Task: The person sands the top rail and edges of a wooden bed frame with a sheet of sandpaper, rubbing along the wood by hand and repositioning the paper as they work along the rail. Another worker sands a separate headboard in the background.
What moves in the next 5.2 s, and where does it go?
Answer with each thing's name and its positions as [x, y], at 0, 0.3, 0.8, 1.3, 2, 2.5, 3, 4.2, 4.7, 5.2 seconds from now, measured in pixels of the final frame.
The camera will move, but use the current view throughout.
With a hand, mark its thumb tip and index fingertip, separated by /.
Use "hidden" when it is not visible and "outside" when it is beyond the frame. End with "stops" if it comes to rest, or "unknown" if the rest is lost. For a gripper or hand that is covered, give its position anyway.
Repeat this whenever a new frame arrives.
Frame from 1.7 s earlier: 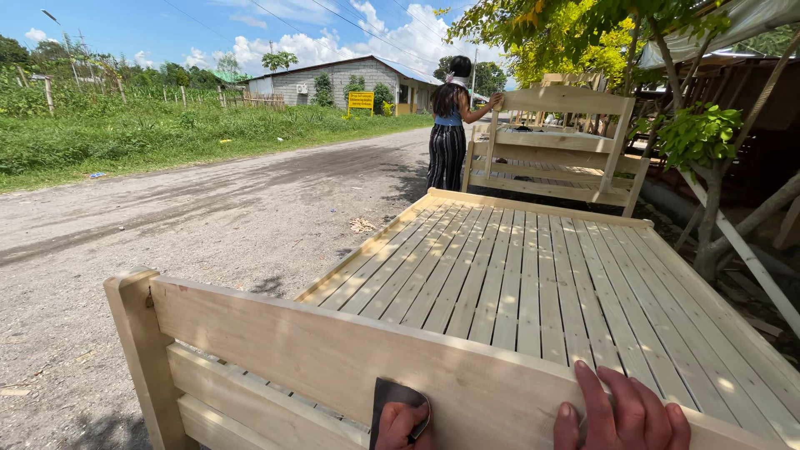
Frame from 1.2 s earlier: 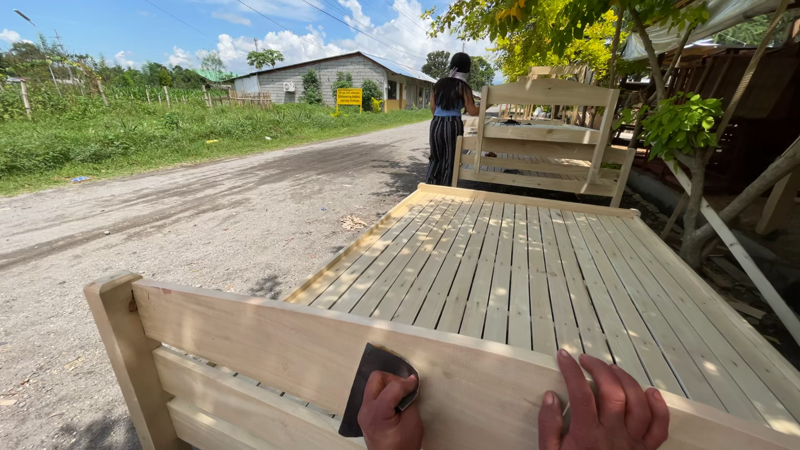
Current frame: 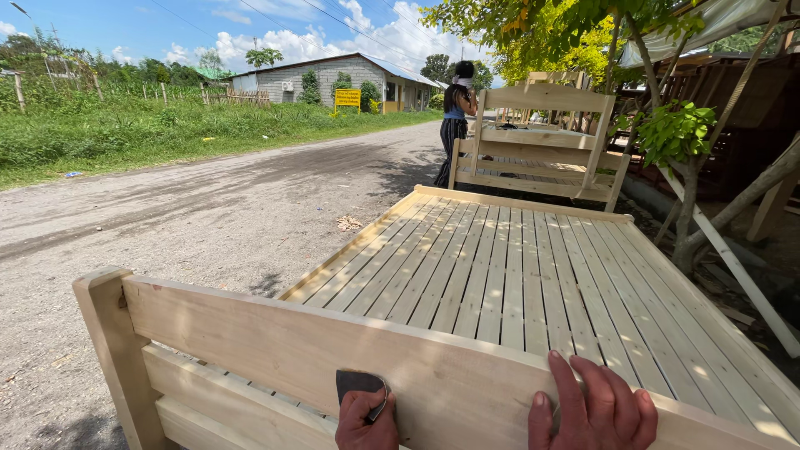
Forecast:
dark gray sandpaper sheet: [359, 386] [363, 382] [377, 392] [382, 417] [419, 398] [384, 429] outside [351, 424] [372, 422] [395, 422]
left hand: [394, 389]/[388, 387] [396, 391]/[390, 389] [414, 396]/[408, 394] [417, 417]/[411, 415] [456, 427]/[460, 416] outside/[422, 443] outside [388, 442]/[391, 433] [398, 438]/[398, 433] [419, 440]/[423, 434]
right hand: [541, 397]/[557, 361] [543, 396]/[560, 360] [545, 393]/[560, 358] [547, 391]/[562, 355] [559, 388]/[573, 355] [559, 391]/[572, 356] [560, 392]/[575, 357] [546, 394]/[562, 359] [551, 395]/[567, 358] [553, 393]/[568, 358]

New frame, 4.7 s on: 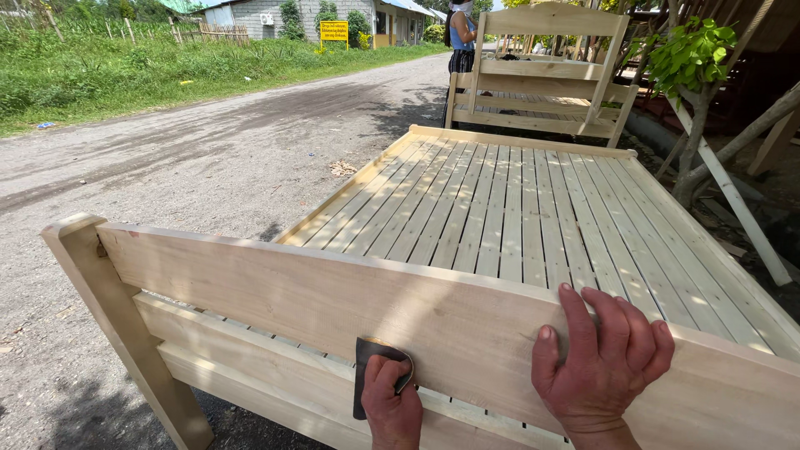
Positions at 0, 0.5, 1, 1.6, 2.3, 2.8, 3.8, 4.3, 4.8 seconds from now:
dark gray sandpaper sheet: [374, 357] [396, 357] [368, 348] [366, 359] [338, 363] [306, 360] [353, 342] [376, 316] [436, 356]
left hand: [399, 371]/[399, 367] [419, 372]/[423, 366] [399, 360]/[397, 361] [402, 369]/[396, 371] [353, 354]/[346, 356] [320, 345]/[315, 347] [384, 352]/[380, 356] [398, 325]/[398, 319] [473, 381]/[492, 369]

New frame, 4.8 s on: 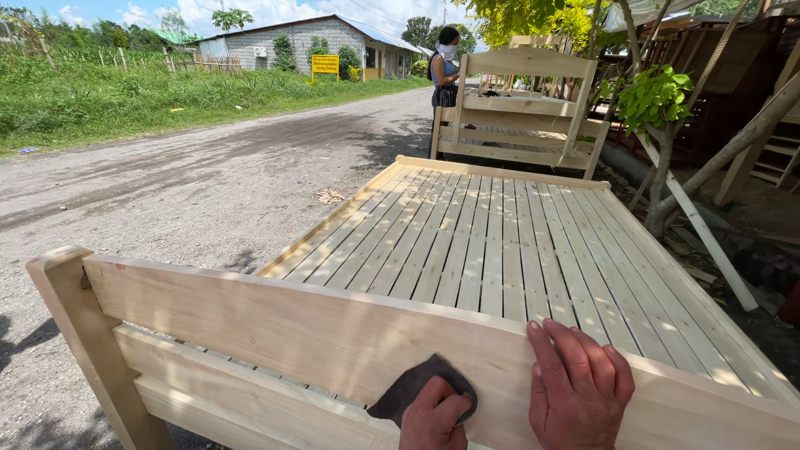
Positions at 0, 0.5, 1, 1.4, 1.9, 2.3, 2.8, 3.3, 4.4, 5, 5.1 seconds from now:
dark gray sandpaper sheet: [419, 386] [442, 362] [447, 358] [456, 375] [483, 368] [497, 392] [529, 380] [562, 370] outside outside [729, 439]
left hand: [455, 412]/[473, 399] [478, 399]/[498, 377] [482, 400]/[499, 380] [495, 413]/[513, 394] [521, 419]/[540, 397] [541, 439]/[556, 422] [569, 433]/[584, 417] [602, 429]/[615, 412] [592, 393]/[603, 386] [615, 392]/[626, 353] [619, 391]/[628, 352]
right hand: [538, 359]/[534, 326] [638, 374]/[647, 344] [623, 376]/[628, 345] [615, 374]/[624, 345] [614, 372]/[622, 344] [620, 376]/[620, 342] [695, 405]/[693, 369] [691, 402]/[683, 368] outside outside/[684, 437] [673, 445]/[682, 433]

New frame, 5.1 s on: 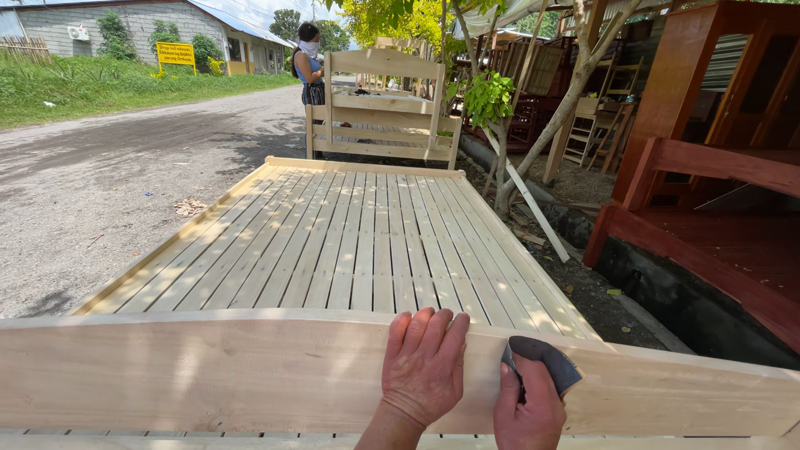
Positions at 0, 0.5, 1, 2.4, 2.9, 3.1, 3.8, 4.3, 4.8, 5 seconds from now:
dark gray sandpaper sheet: [541, 363] [535, 378] [523, 400] [526, 384] [520, 364] [508, 397] [543, 363] [525, 376] [510, 391] [520, 382]
right hand: [508, 379]/[513, 367] [503, 394]/[498, 374] [492, 411]/[486, 388] [496, 398]/[491, 380] [488, 388]/[484, 374] [473, 401]/[466, 384] [510, 388]/[507, 372] [490, 394]/[486, 379] [480, 402]/[472, 385] [488, 398]/[481, 384]

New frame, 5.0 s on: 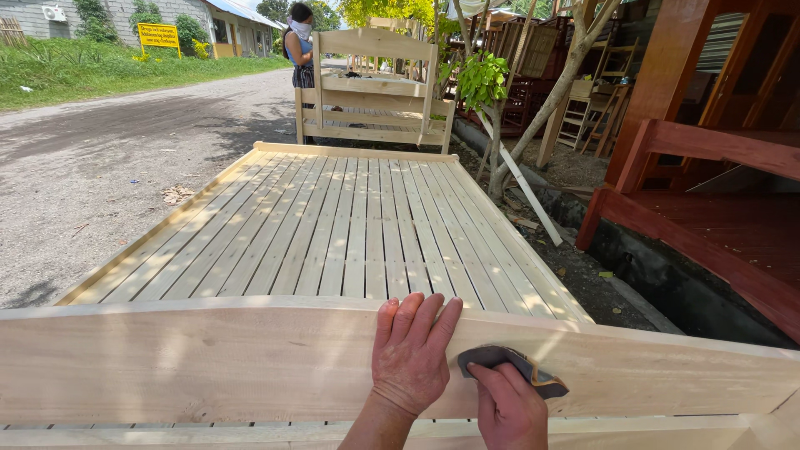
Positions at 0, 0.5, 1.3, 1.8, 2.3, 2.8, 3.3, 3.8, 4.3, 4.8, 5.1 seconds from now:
dark gray sandpaper sheet: [512, 365] [519, 336] [545, 388] [562, 382] [557, 378] [575, 376] [592, 357] [604, 361] [609, 363] [607, 375] [614, 354]
left hand: [438, 339]/[454, 299] [436, 340]/[452, 298] [436, 339]/[454, 297] [428, 336]/[448, 297] [425, 336]/[443, 298] [510, 353]/[518, 309] [519, 356]/[527, 311] stops
right hand: [481, 381]/[474, 367] [484, 356]/[481, 344] [512, 395]/[505, 381] [533, 381]/[527, 370] [525, 382]/[524, 374] [545, 381]/[545, 372] [558, 370]/[560, 364] [565, 375]/[568, 367] [571, 374]/[574, 369] [569, 382]/[575, 376] [573, 367]/[579, 362]

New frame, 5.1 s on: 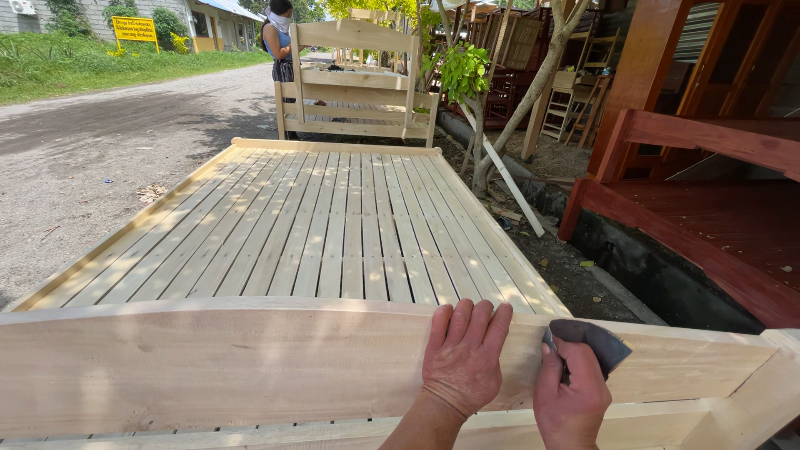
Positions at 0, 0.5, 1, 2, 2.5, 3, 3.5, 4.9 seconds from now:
dark gray sandpaper sheet: [588, 342] [564, 342] [560, 328] [545, 346] [556, 361] [569, 383] [582, 396] [560, 419]
left hand: [492, 349]/[502, 304] [495, 353]/[504, 304] [463, 345]/[480, 302] [468, 346]/[481, 302] [464, 346]/[479, 302] [467, 344]/[480, 304] [544, 371]/[539, 311] [527, 359]/[537, 308]
right hand: [548, 357]/[554, 352] [528, 357]/[530, 352] [524, 349]/[526, 344] [513, 364]/[510, 351] [524, 380]/[518, 361] [542, 387]/[536, 373] [546, 387]/[547, 381] [583, 387]/[589, 395]

